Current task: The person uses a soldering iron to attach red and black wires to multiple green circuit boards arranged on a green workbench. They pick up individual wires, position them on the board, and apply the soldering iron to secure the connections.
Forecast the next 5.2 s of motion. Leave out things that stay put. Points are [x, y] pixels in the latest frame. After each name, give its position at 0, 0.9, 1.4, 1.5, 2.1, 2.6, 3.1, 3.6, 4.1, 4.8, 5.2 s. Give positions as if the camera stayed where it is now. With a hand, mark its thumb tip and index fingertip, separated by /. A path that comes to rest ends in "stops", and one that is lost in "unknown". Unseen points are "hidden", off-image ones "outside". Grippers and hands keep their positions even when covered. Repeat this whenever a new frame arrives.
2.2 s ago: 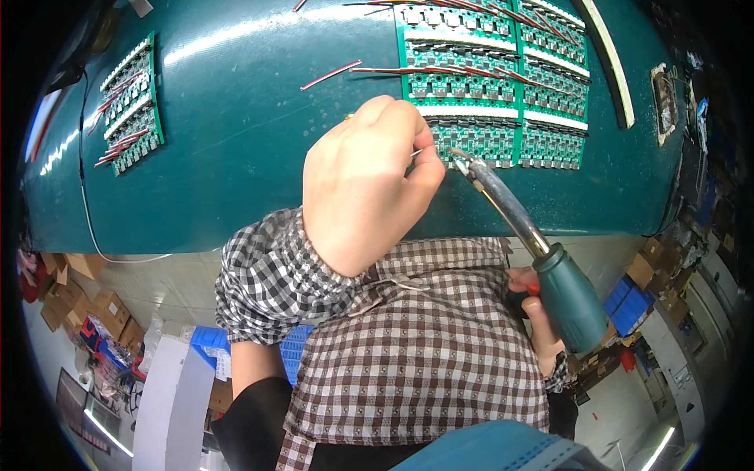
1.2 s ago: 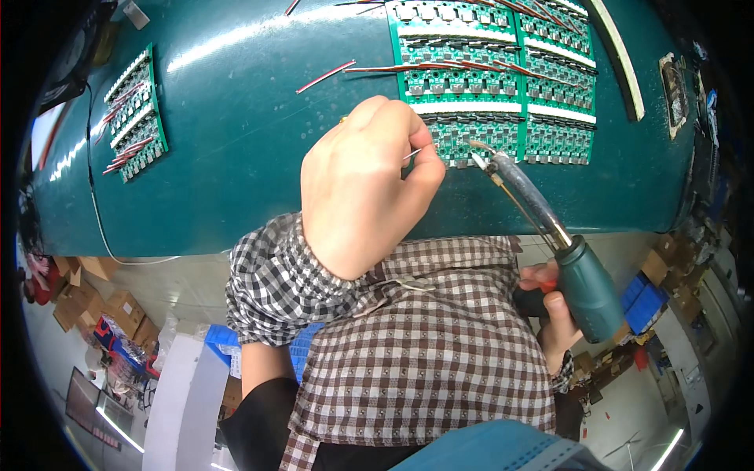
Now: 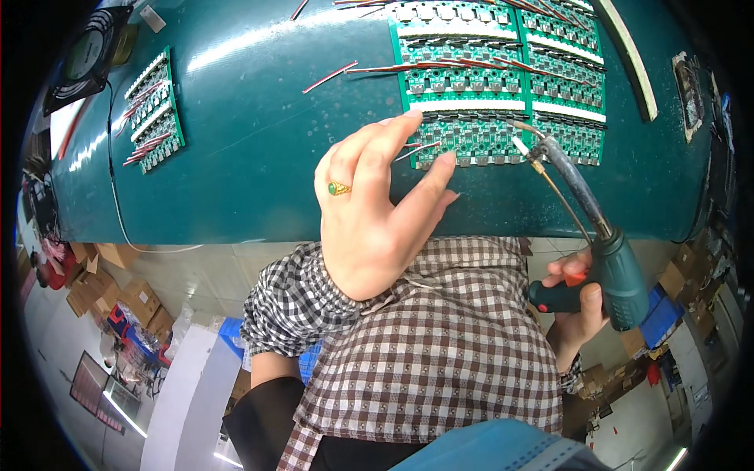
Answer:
green soldering gun: [606, 243] [607, 241] [614, 235] [616, 229] [624, 225] [619, 236] [617, 236] [616, 236] [613, 234] [613, 237] [609, 246]
short red and white wire: [330, 77] [330, 77] [330, 77] [332, 76] [331, 70] [380, 110] [417, 146] [416, 145] [415, 144] [425, 146] [429, 147]
left hand: [427, 196]/[445, 156] [434, 190]/[443, 160] [315, 121]/[310, 102] [308, 105]/[301, 91] [322, 80]/[315, 75] [409, 167]/[424, 147] [427, 143]/[422, 132] [428, 152]/[438, 143] [391, 157]/[405, 144] [417, 153]/[425, 146] [433, 144]/[425, 138]
right hand: [590, 288]/[577, 255] [589, 291]/[577, 253] [598, 285]/[587, 240] [600, 281]/[589, 236] [606, 276]/[595, 232] [599, 284]/[588, 245] [597, 285]/[589, 245] [595, 286]/[585, 244] [594, 285]/[588, 239] [595, 286]/[589, 243] [588, 294]/[585, 247]

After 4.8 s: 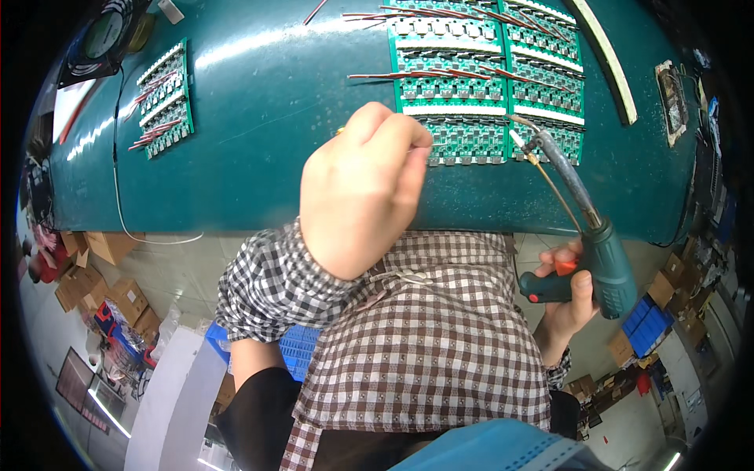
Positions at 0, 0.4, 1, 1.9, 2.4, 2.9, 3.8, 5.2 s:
green soldering gun: [595, 231] [591, 239] [566, 245] [548, 249] stops
left hand: [411, 150]/[418, 143] [425, 143]/[419, 138] stops
right hand: [579, 277]/[572, 238] [572, 284]/[569, 243] [539, 291]/[546, 256] [504, 287]/[528, 267] [501, 290]/[531, 267] [498, 288]/[530, 267] [505, 292]/[530, 272] [502, 291]/[525, 273]

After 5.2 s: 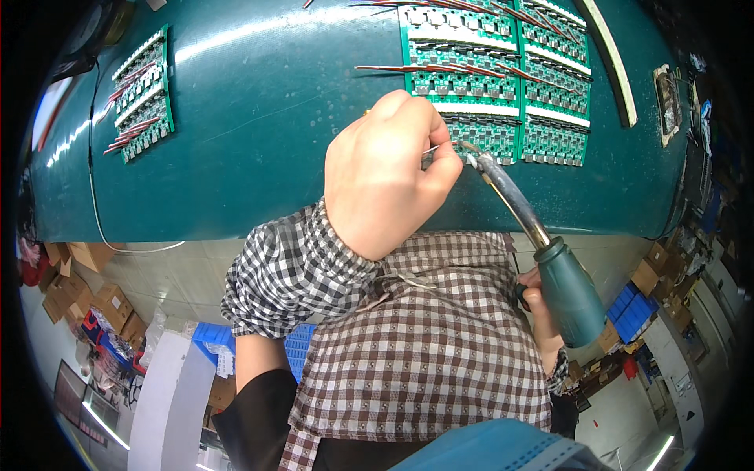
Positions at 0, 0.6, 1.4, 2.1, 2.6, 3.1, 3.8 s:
right hand: [504, 291]/[526, 272] [508, 293]/[528, 274] [507, 292]/[527, 273] [507, 292]/[525, 274] [507, 295]/[527, 276] [504, 290]/[523, 273] [519, 293]/[538, 267]

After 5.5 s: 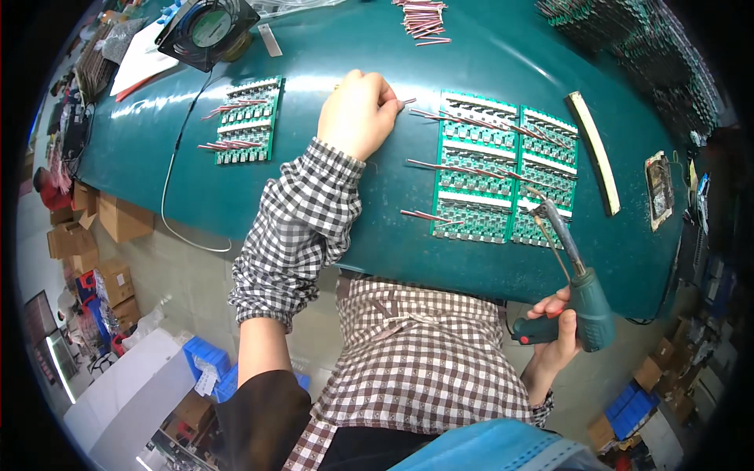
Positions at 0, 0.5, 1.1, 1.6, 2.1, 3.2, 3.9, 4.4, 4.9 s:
green soldering gun: [582, 278] [601, 271] [612, 253] [587, 233] [599, 274] [576, 302] [570, 307] [557, 310] [543, 312]
short red and white wire: [403, 102] [416, 80] [492, 185] [519, 270] [448, 228] [458, 221] [460, 223] [462, 223] hidden
left hand: [394, 100]/[378, 96] [410, 86]/[406, 79] [481, 192]/[484, 184] [510, 279]/[509, 269] [458, 225]/[456, 220] [461, 219]/[459, 215] stops
right hand: [568, 313]/[560, 296] [587, 307]/[576, 279] [596, 300]/[580, 259] [527, 270]/[560, 239] [581, 310]/[577, 276] [562, 335]/[564, 298] [553, 339]/[554, 306] [536, 343]/[539, 317] [509, 341]/[527, 321]

